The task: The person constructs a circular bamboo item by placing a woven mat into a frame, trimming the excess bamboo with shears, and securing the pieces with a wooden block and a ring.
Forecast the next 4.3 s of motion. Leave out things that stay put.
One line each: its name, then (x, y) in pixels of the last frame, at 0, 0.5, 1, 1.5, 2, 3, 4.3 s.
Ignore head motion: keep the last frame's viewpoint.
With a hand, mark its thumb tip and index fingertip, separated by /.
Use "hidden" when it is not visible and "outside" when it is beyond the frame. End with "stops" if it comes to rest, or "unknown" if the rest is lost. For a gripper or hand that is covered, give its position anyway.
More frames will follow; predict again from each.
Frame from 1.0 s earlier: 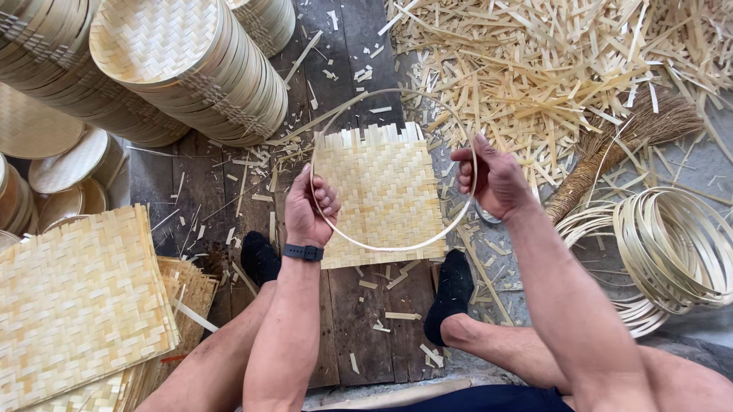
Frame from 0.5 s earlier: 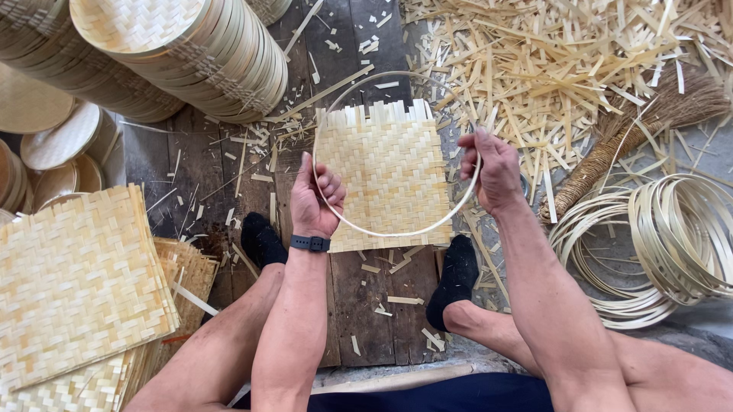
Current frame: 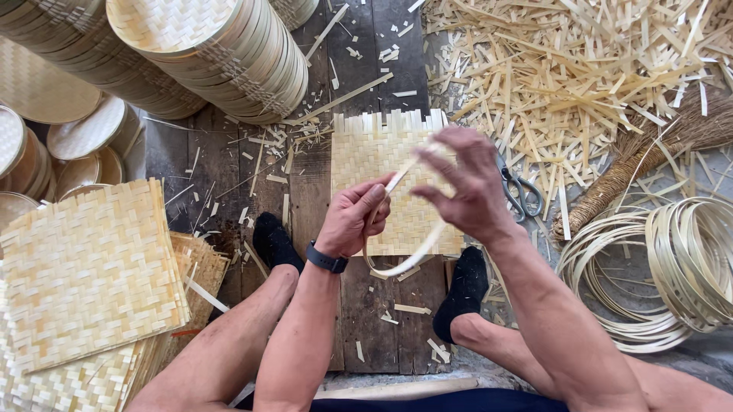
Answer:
thin bamboo ring: (410, 211) (441, 270) (401, 165) (397, 168) (396, 194) (392, 191) (394, 204)
left hand: (376, 188)/(392, 178) (383, 159)/(383, 208) (303, 154)/(327, 170) (310, 147)/(316, 171) (313, 155)/(321, 174) (338, 198)/(331, 192) (346, 200)/(343, 197)
right hand: (412, 192)/(421, 154) (396, 206)/(398, 199) (490, 136)/(468, 152) (489, 148)/(467, 165) (485, 150)/(467, 172) (446, 185)/(451, 178) (452, 191)/(456, 187)

